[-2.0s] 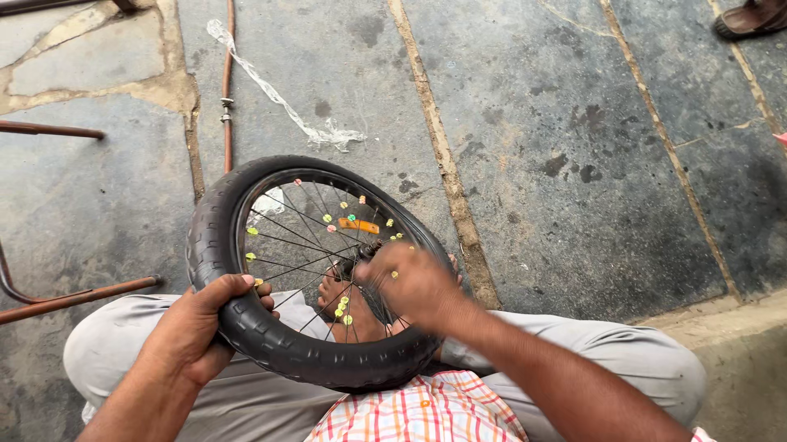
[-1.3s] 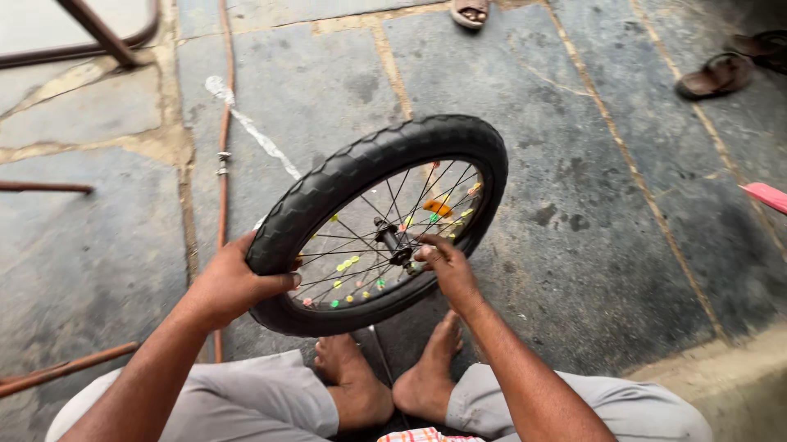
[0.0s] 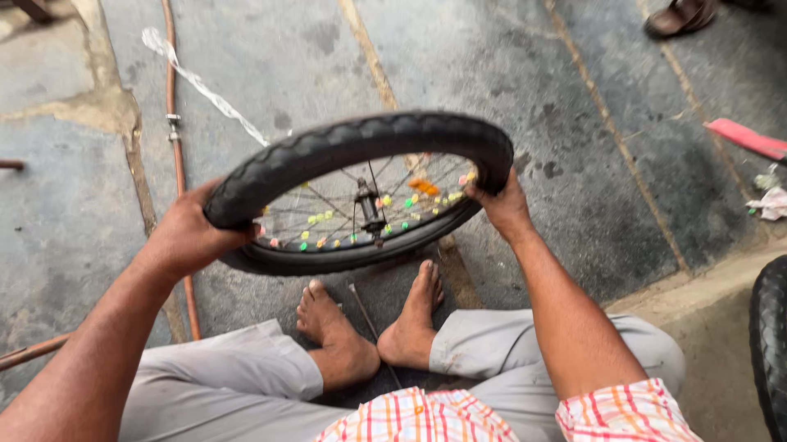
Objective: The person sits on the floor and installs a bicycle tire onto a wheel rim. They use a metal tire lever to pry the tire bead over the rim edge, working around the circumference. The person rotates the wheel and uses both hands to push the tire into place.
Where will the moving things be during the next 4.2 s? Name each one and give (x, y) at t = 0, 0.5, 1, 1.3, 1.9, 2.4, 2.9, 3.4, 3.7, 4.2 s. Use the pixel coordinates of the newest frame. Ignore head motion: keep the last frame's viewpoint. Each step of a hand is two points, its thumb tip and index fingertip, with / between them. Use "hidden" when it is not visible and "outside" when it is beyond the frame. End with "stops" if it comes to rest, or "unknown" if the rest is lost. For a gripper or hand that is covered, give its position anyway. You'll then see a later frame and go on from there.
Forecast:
bicycle wheel with black tire and colorful spoke beads: (363, 199) (346, 194) (347, 205) (346, 193) (338, 188) (353, 160) (338, 163) (338, 171) (332, 177) (337, 199)
metal tire lever: (373, 331) (373, 331) (373, 331) (373, 331) (395, 336) (445, 227) (430, 239) (427, 269) (422, 272) (411, 300)
left hand: (256, 236)/(248, 194) (261, 176)/(255, 159) (270, 176)/(263, 166) (271, 174)/(263, 163) (265, 165)/(254, 146) (319, 164)/(308, 126) (293, 155)/(280, 120) (272, 148)/(261, 123) (264, 153)/(258, 138) (266, 170)/(253, 157)
right hand: (464, 193)/(486, 164) (432, 179)/(455, 162) (431, 208)/(459, 189) (390, 313)/(399, 304) (412, 341)/(411, 332) (442, 241)/(446, 241) (435, 261)/(437, 248) (431, 287)/(434, 271) (429, 289)/(433, 278) (429, 321)/(436, 317)

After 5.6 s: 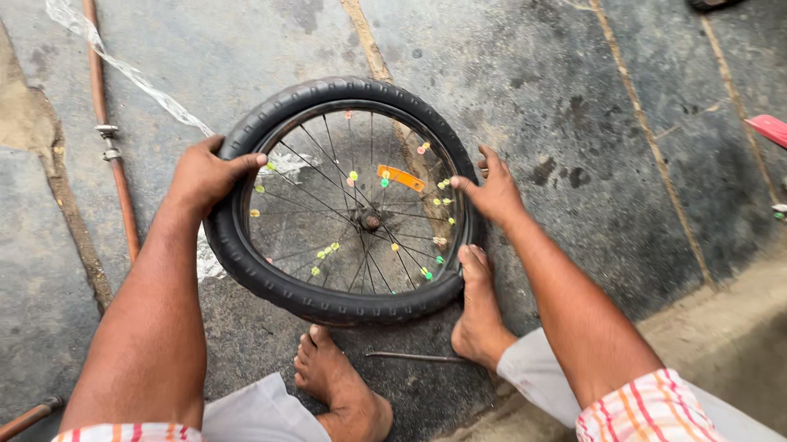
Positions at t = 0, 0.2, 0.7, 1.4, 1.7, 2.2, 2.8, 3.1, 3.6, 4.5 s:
bicycle wheel with black tire and colorful spoke beads: (352, 205) (355, 211) (365, 212) (360, 199) (348, 184) (367, 205) (357, 219) (353, 212) (330, 198) (340, 195)
metal tire lever: (421, 357) (421, 357) (421, 357) (416, 336) (415, 329) (456, 365) (501, 235) (464, 235) (477, 292) (452, 329)
left hand: (262, 161)/(237, 149) (259, 169)/(235, 155) (290, 152)/(251, 99) (312, 133)/(277, 84) (256, 145)/(231, 136) (291, 201)/(236, 169) (301, 229)/(248, 191) (308, 229)/(257, 186) (253, 190)/(205, 162) (245, 157)/(219, 149)
right hand: (452, 185)/(480, 150) (449, 158)/(459, 133) (445, 161)/(461, 139) (399, 130)/(411, 86) (434, 366)/(430, 341) (453, 375)/(441, 359) (501, 251)/(497, 243) (470, 253)/(465, 241) (467, 300)/(469, 289) (456, 331)/(464, 322)

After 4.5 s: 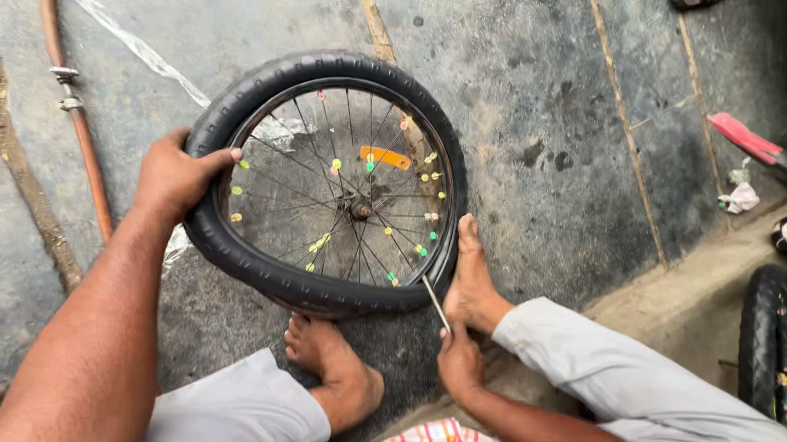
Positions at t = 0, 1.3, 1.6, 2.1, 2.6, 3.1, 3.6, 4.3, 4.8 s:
bicycle wheel with black tire and colorful spoke beads: (338, 190) (342, 178) (343, 175) (341, 176) (344, 180) (344, 188) (374, 202) (329, 176) (346, 176)
metal tire lever: (445, 323) (467, 288) (469, 276) (546, 244) (491, 224) (491, 224) (491, 224) (491, 224) (543, 216)
left hand: (237, 147)/(205, 137) (228, 155)/(187, 166) (229, 155)/(190, 166) (227, 160)/(183, 140) (226, 164)/(182, 154) (230, 160)/(181, 150) (254, 171)/(240, 189) (231, 173)/(203, 177) (235, 177)/(202, 179)
right hand: (447, 324)/(454, 316) (465, 290)/(471, 285) (474, 287)/(479, 281) (544, 253)/(548, 246) (455, 136)/(449, 133) (452, 141)/(461, 136) (374, 82)/(383, 60) (510, 219)/(513, 207) (555, 235)/(556, 225)

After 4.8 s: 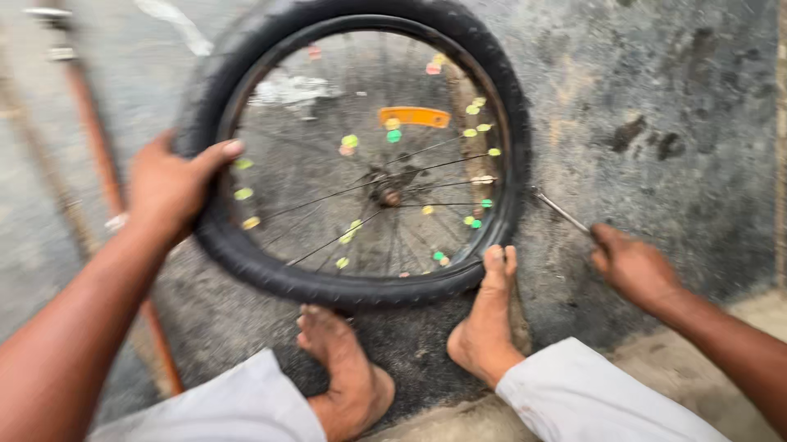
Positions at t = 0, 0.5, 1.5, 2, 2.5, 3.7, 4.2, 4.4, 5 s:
bicycle wheel with black tire and colorful spoke beads: (364, 160) (367, 141) (354, 158) (349, 161) (349, 156) (352, 156) (355, 146) (354, 141) (359, 166)
metal tire lever: (588, 231) (729, 280) (360, 229) (369, 244) (347, 302) (436, 246) (419, 230) (412, 237) (395, 356)
left hand: (236, 152)/(204, 146) (239, 138)/(160, 103) (240, 204)/(223, 187) (245, 206)/(229, 191) (246, 209)/(233, 193) (250, 195)/(231, 183) (283, 245)/(254, 226) (285, 245)/(259, 229) (267, 240)/(248, 227)
right hand: (596, 256)/(600, 243) (756, 325)/(737, 287) (367, 239)/(368, 226) (375, 248)/(372, 234) (336, 311)/(353, 319) (451, 269)/(449, 245) (415, 249)/(415, 232) (399, 267)/(418, 244) (391, 375)/(387, 370)

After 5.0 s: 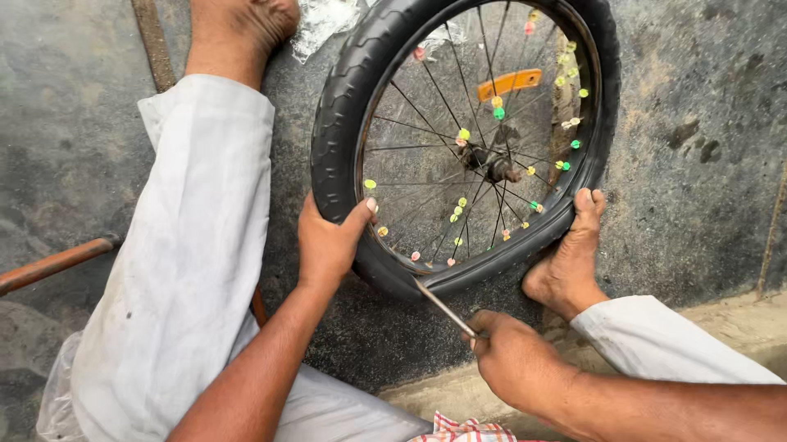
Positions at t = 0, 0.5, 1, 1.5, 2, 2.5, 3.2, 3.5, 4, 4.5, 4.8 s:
bicycle wheel with black tire and colorful spoke beads: (472, 142) (470, 150) (470, 158) (477, 164) (465, 146) (467, 148) (459, 156) (455, 153) (453, 160) (455, 150) (449, 161)
metal tire lever: (469, 330) (429, 343) (407, 341) (420, 339) (476, 364) (447, 363) stops
left hand: (372, 206)/(349, 193) (371, 211)/(351, 197) (364, 209)/(352, 193) (368, 213)/(357, 199) (365, 201)/(353, 191) (357, 211)/(340, 196) (353, 117)/(302, 114) (363, 117)/(296, 107) (359, 110)/(305, 115) (350, 112)/(297, 114) (373, 69)/(312, 74)
right hand: (476, 344)/(468, 341) (439, 374)/(431, 361) (407, 377)/(402, 363) (423, 362)/(426, 349) (489, 384)/(487, 361) (363, 274)/(363, 244) (354, 283)/(366, 253) (362, 279)/(367, 249) (476, 6)/(473, 1) (471, 8)/(477, 11) (471, 14)/(476, 14)

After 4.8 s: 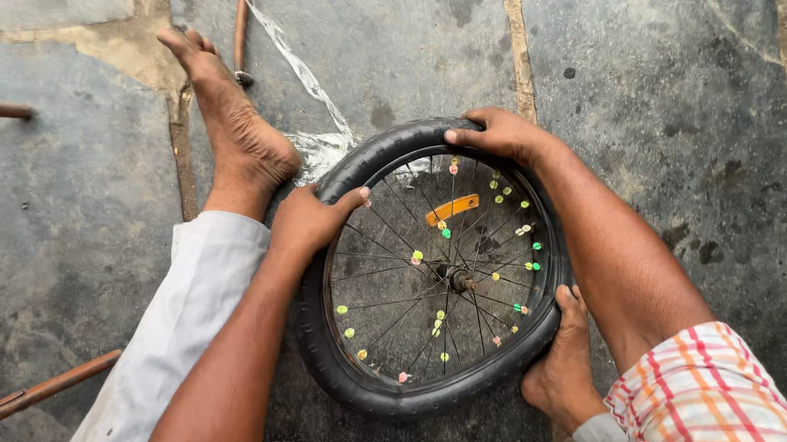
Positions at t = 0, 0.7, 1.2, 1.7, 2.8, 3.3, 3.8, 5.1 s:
bicycle wheel with black tire and colorful spoke beads: (437, 268) (442, 377) (459, 406) (456, 400) (435, 276) (444, 266) (483, 304) (489, 314)
metal tire lever: outside outside outside outside outside outside (591, 414) (586, 387)
left hand: (363, 201)/(317, 199) (418, 341)/(351, 285) (419, 385)/(340, 349) (437, 395)/(362, 350) (351, 221)/(311, 215) (349, 267)/(312, 255) (379, 291)/(339, 260) (428, 290)/(381, 246)
right hand: (452, 147)/(462, 139) (554, 286)/(566, 218) (580, 286)/(584, 229) (636, 218)/(589, 237) (542, 288)/(552, 276) outside (603, 435)/(614, 421) (580, 387)/(582, 374)

